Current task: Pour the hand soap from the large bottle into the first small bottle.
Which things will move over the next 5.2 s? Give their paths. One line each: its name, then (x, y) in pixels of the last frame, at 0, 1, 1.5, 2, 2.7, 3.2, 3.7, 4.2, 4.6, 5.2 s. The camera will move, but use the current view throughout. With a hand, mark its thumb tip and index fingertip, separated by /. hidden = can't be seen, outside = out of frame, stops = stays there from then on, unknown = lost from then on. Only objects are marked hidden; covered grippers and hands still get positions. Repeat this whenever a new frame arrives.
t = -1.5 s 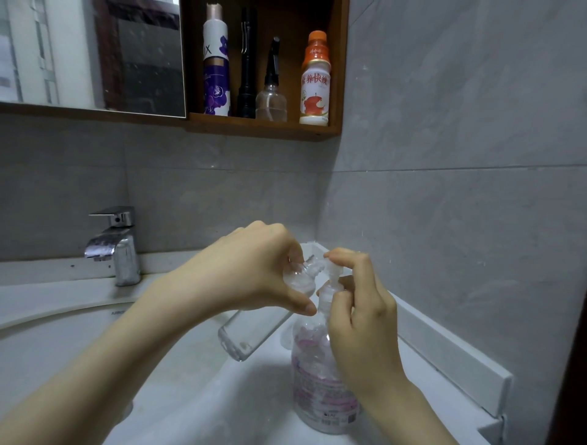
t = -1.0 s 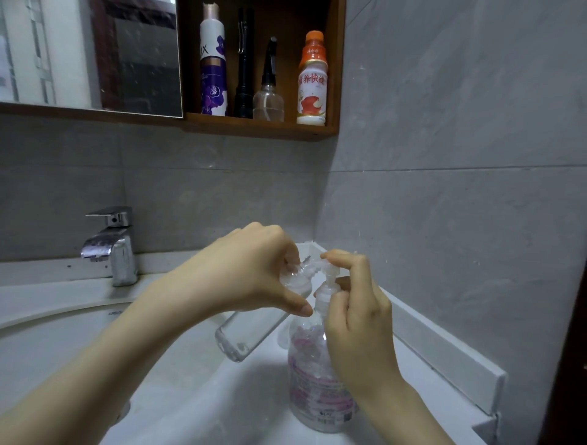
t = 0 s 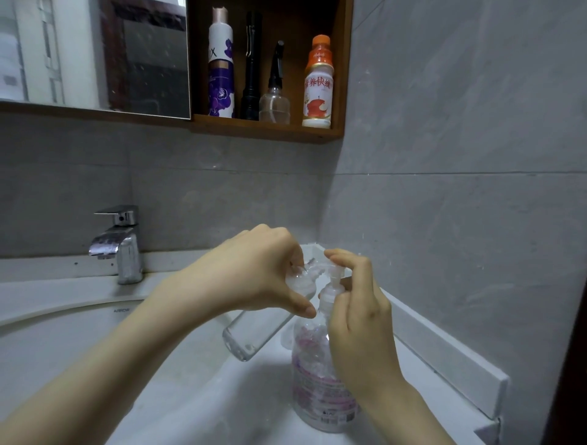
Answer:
small clear bottle: (263, 323) (267, 324) (262, 325) (266, 327) (269, 326) (264, 327) (279, 329) (270, 302) (278, 319) (278, 289)
left hand: (322, 313)/(304, 271) (320, 312)/(289, 279) (318, 318)/(292, 281) (321, 316)/(304, 274) (322, 317)/(293, 286) (315, 316)/(277, 282) (308, 326)/(288, 298) (290, 278)/(280, 257) (327, 290)/(313, 273) (314, 302)/(299, 263)
right hand: (344, 294)/(320, 254) (342, 291)/(319, 256) (341, 284)/(321, 272) (342, 289)/(321, 261) (341, 291)/(319, 260) (343, 279)/(322, 273) (344, 251)/(335, 265) (326, 261)/(312, 270) (320, 246)/(311, 256) (310, 255)/(298, 263)

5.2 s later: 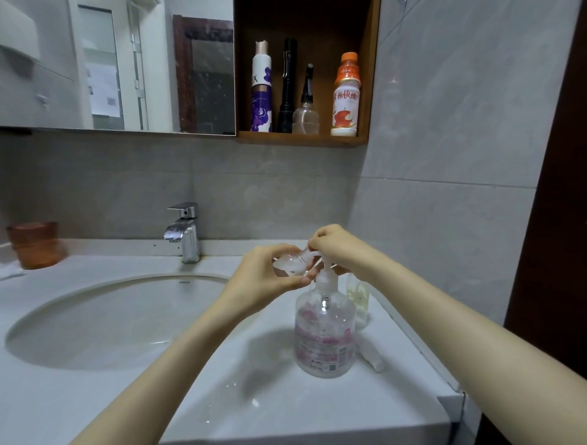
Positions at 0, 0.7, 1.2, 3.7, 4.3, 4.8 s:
small clear bottle: (286, 269) (296, 267) (295, 264) (296, 270) stops
right hand: (316, 247)/(306, 252) (314, 266)/(312, 274) (319, 261)/(307, 265) unknown

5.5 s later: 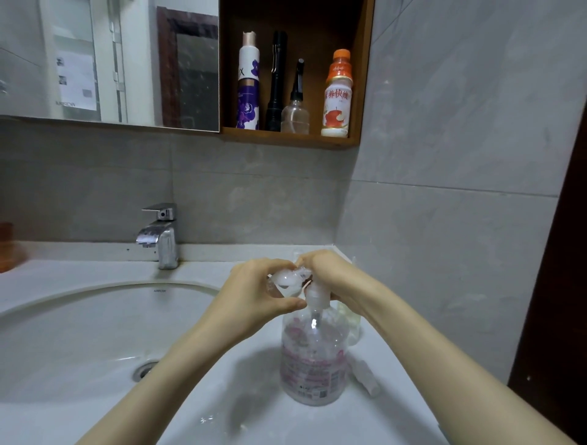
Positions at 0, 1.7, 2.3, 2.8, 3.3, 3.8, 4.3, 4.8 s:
left hand: (311, 304)/(303, 266) (307, 302)/(318, 278) (306, 303)/(302, 273) (310, 304)/(308, 279) (304, 311)/(304, 288) (303, 301)/(303, 278) (315, 305)/(314, 283) (313, 303)/(315, 280)

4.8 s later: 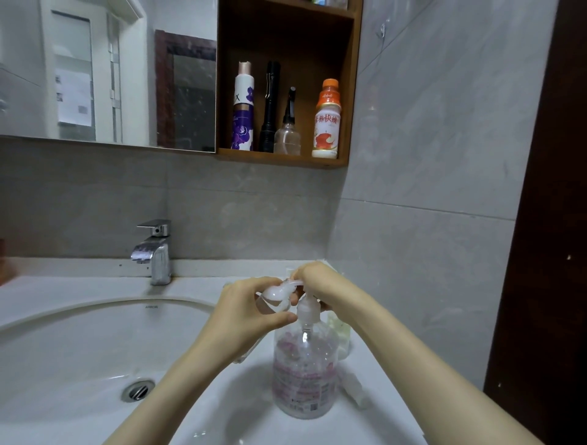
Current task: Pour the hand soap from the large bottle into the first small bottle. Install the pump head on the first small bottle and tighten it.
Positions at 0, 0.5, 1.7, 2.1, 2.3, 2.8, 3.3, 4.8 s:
small clear bottle: (273, 301) (273, 299) (268, 302) (269, 304) (269, 305) (261, 322) (240, 370) (234, 382)
white spray pump head: (354, 390) (354, 390) (354, 390) (354, 390) (354, 390) (354, 390) hidden (224, 240)
left hand: (303, 318)/(304, 296) (299, 313)/(299, 288) (293, 315)/(292, 289) (294, 319)/(295, 294) (295, 317)/(293, 292) (293, 313)/(287, 292) (260, 350)/(257, 330) (257, 366)/(256, 350)
right hand: (294, 277)/(289, 281) (293, 272)/(290, 279) (293, 286)/(293, 292) (292, 276)/(287, 282) (292, 277)/(287, 282) (319, 230)/(292, 271) (342, 366)/(351, 357) (229, 245)/(223, 232)

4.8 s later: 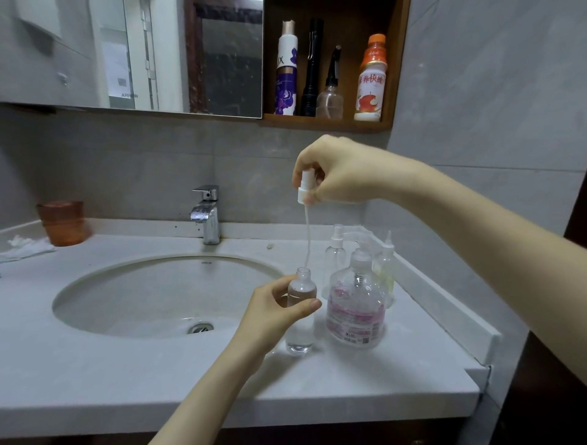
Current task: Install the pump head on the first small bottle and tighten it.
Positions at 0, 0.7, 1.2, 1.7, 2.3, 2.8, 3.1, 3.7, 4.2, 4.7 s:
small clear bottle: (301, 315) (299, 316) (299, 317) (302, 319) (298, 317) (298, 318) (296, 316) (297, 319) (294, 318) (281, 274)
white spray pump head: (307, 189) (301, 260) (300, 268) (304, 270) (298, 270) (299, 267) (297, 266) (300, 262) (298, 268) (286, 229)
left hand: (319, 304)/(318, 291) (321, 303)/(317, 291) (317, 303)/(316, 294) (322, 305)/(319, 292) (316, 306)/(316, 296) (316, 308)/(316, 297) (309, 306)/(312, 291) (313, 300)/(317, 286) (302, 319)/(311, 297) (294, 277)/(295, 259)
right hand: (298, 199)/(291, 188) (286, 276)/(307, 266) (281, 273)/(309, 272) (291, 281)/(297, 270) (298, 274)/(292, 274) (287, 276)/(300, 280) (292, 272)/(285, 270) (291, 268)/(289, 262) (280, 290)/(290, 243) (317, 257)/(321, 230)

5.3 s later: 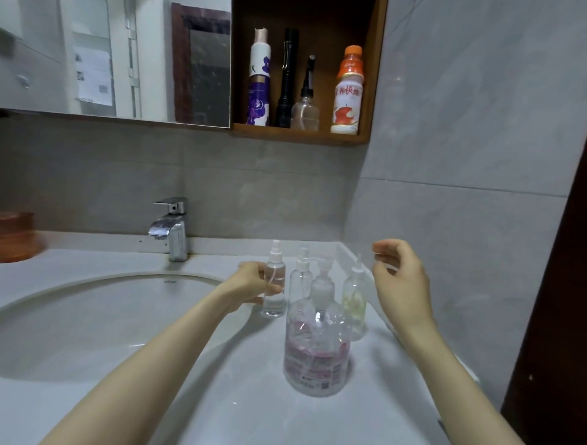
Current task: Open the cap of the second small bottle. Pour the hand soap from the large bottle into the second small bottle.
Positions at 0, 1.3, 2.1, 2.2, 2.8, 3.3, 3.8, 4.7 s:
small yellowish bottle: (354, 304) (249, 357) (252, 352) (253, 355) (252, 353) (249, 354) (250, 356) (273, 300)
pointed nozzle cap: (358, 265) (250, 299) (248, 292) (247, 298) (250, 298) (298, 250) hidden hidden
left hand: (281, 291)/(281, 281) (263, 362)/(259, 338) (256, 351)/(260, 332) (259, 353)/(262, 326) (260, 355)/(261, 335) (258, 357)/(260, 333) (266, 361)/(265, 332) (301, 300)/(291, 274)
right hand: (380, 263)/(371, 245) (216, 307)/(246, 308) (218, 314)/(239, 295) (237, 312)/(236, 304) (212, 316)/(237, 292) (290, 258)/(287, 249) (383, 348)/(373, 338) (321, 262)/(317, 259)

